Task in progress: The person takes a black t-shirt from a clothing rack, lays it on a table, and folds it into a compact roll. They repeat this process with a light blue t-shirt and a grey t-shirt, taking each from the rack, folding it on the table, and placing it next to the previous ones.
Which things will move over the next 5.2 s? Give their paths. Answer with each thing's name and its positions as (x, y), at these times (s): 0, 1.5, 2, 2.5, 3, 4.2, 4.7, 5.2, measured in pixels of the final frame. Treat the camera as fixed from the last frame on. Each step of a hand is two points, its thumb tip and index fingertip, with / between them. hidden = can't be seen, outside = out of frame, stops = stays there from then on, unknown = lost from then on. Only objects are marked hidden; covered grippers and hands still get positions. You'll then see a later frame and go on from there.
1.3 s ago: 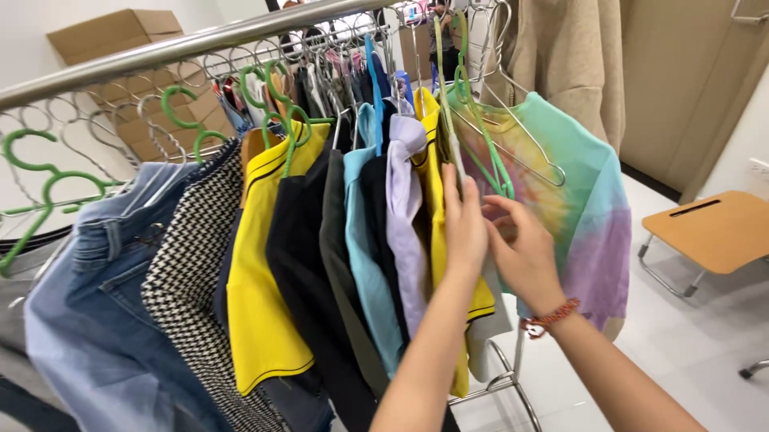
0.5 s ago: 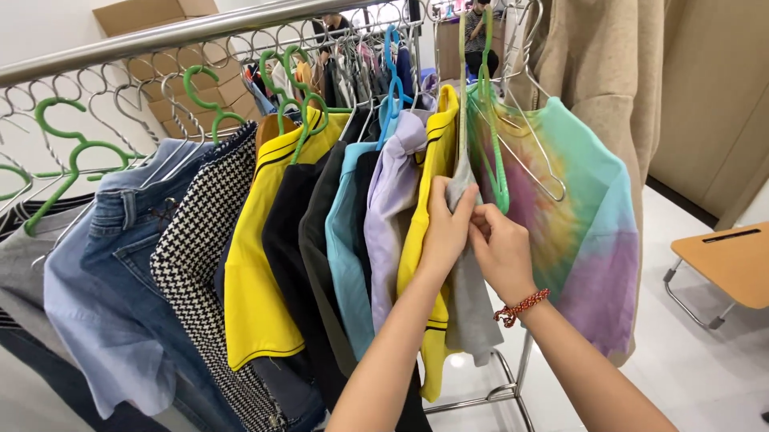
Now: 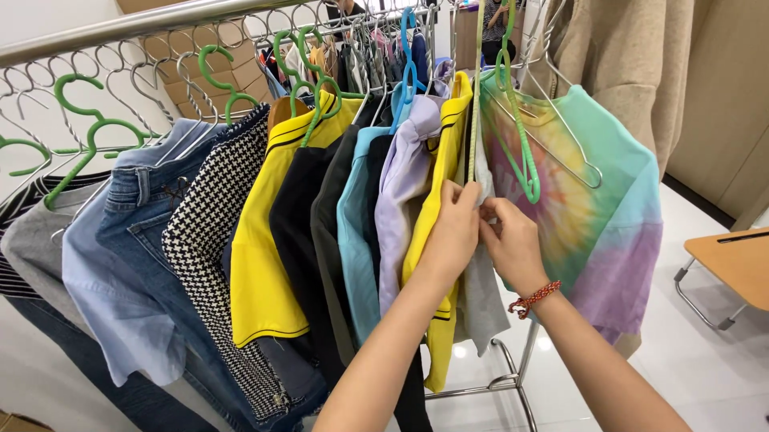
grey t-shirt: (483, 276) (519, 298) (541, 317) (561, 328) (555, 366) outside outside outside
pale yellow-green plastic hanger: (475, 108) (487, 106) (535, 104) (500, 144) (500, 144) hidden hidden hidden
left hand: (473, 211)/(474, 204) (500, 168)/(516, 135) (571, 166)/(595, 136) (544, 270)/(544, 257) (561, 334)/(552, 300) (544, 409)/(562, 396) outside outside
right hand: (480, 220)/(479, 210) (518, 193)/(515, 195) (543, 228)/(535, 227) (576, 255)/(562, 250) (578, 286)/(563, 279) (592, 396)/(556, 381) outside outside

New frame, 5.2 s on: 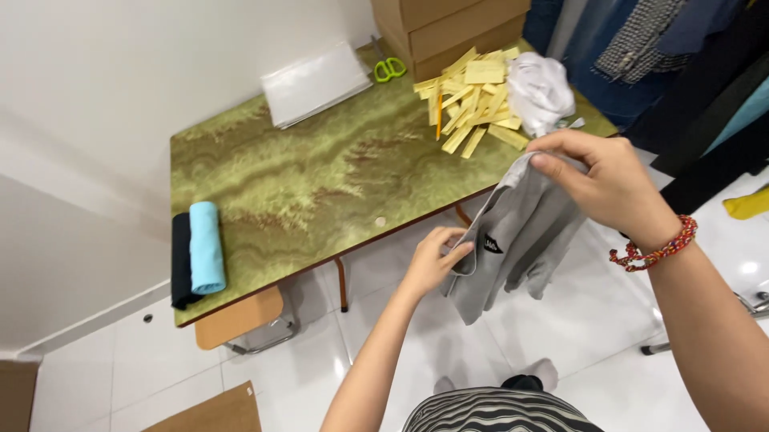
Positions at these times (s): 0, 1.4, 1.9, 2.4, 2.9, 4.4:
grey t-shirt: (517, 240) (465, 251) (437, 258) (430, 268) (435, 262) (491, 233)
left hand: (470, 246)/(470, 235) (365, 225)/(373, 226) (434, 224)/(431, 218) (430, 231)/(429, 220) (418, 220)/(422, 205) (379, 229)/(384, 225)
right hand: (535, 161)/(530, 156) (531, 186)/(526, 188) (445, 221)/(439, 230) (437, 223)/(439, 235) (436, 206)/(441, 197) (576, 164)/(574, 152)

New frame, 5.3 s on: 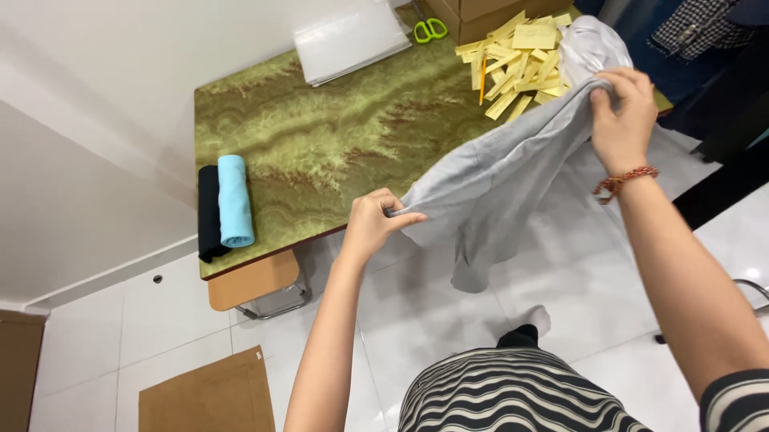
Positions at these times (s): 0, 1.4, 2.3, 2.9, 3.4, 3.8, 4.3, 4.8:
grey t-shirt: (499, 186) (353, 117) (387, 146) (376, 125) (370, 118) (378, 130) (389, 145) (394, 155)
left hand: (425, 217)/(390, 223) (236, 148)/(229, 166) (296, 150)/(293, 154) (310, 141)/(299, 129) (321, 116)/(293, 95) (356, 154)/(319, 145) (345, 176)/(341, 174) (341, 139)/(338, 136)
right hand: (599, 89)/(594, 76) (364, 15)/(357, 15) (383, 77)/(387, 80) (343, 123)/(337, 112) (308, 113)/(322, 140) (337, 111)/(337, 121) (382, 131)/(397, 119) (411, 90)/(419, 81)

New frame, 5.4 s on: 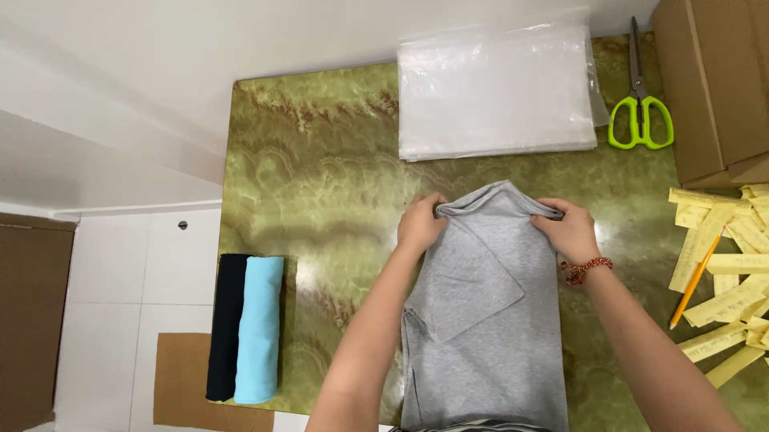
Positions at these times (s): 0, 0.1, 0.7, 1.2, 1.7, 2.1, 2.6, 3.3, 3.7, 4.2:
grey t-shirt: (487, 300) (487, 307) (487, 314) (487, 320) (485, 321) (484, 326) (488, 339) (485, 340) (485, 347) (483, 352)
left hand: (445, 221)/(447, 206) (440, 222)/(443, 213) (461, 236)/(441, 220) (459, 237)/(460, 234) (453, 254)/(453, 232) (438, 262)/(441, 247) (434, 281)/(432, 279) (434, 290)/(431, 272) (426, 307)/(429, 299) (428, 312)/(425, 287)
right hand: (529, 219)/(539, 199) (534, 223)/(541, 204) (531, 238)/(538, 215) (540, 254)/(537, 247) (534, 259)/(535, 239) (545, 265)/(547, 251) (546, 289)/(549, 281) (538, 298)/(549, 282) (545, 307)/(545, 296) (541, 319)/(557, 313)

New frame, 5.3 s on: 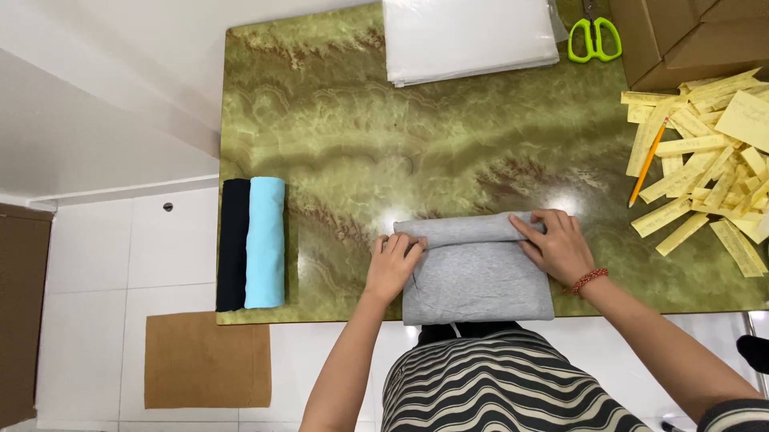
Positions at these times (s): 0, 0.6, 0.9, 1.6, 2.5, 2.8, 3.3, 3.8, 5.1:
grey t-shirt: (475, 262) (478, 258) (477, 254) (474, 259) (476, 254) (477, 254) (480, 255) (480, 255) (466, 240)
left hand: (421, 251)/(418, 249) (420, 239)/(419, 213) (413, 214)/(417, 210) (428, 249)/(421, 216) (416, 233)/(403, 214) (417, 235)/(393, 208) (449, 225)/(443, 190) (439, 238)/(439, 205) (437, 242)/(429, 214)
right hand: (522, 241)/(511, 220) (514, 228)/(515, 208) (524, 211)/(511, 191) (513, 241)/(514, 215) (523, 215)/(525, 196) (521, 217)/(522, 202) (543, 233)/(526, 213) (510, 234)/(513, 206) (490, 231)/(488, 198)

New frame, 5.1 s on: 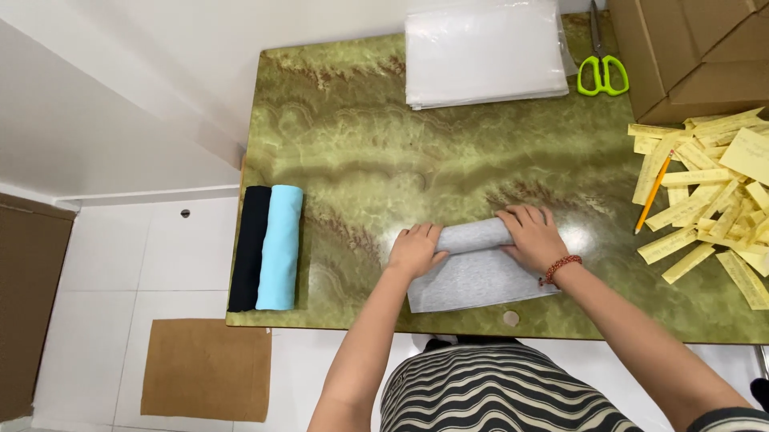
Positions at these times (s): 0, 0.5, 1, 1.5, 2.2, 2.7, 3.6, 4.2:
grey t-shirt: (475, 254) (471, 246) (475, 246) (463, 235) (413, 224) (330, 233) (313, 248) hidden
left hand: (446, 255)/(440, 228) (439, 265)/(426, 237) (451, 261)/(436, 234) (430, 262)/(422, 230) (402, 263)/(380, 244) (339, 268)/(310, 260) (406, 263)/(392, 239) (605, 254)/(613, 227)
right hand: (499, 247)/(498, 215) (507, 238)/(504, 210) (494, 252)/(496, 212) (496, 234)/(497, 212) (461, 241)/(463, 213) (447, 247)/(448, 220) (471, 262)/(470, 240) (700, 284)/(717, 269)

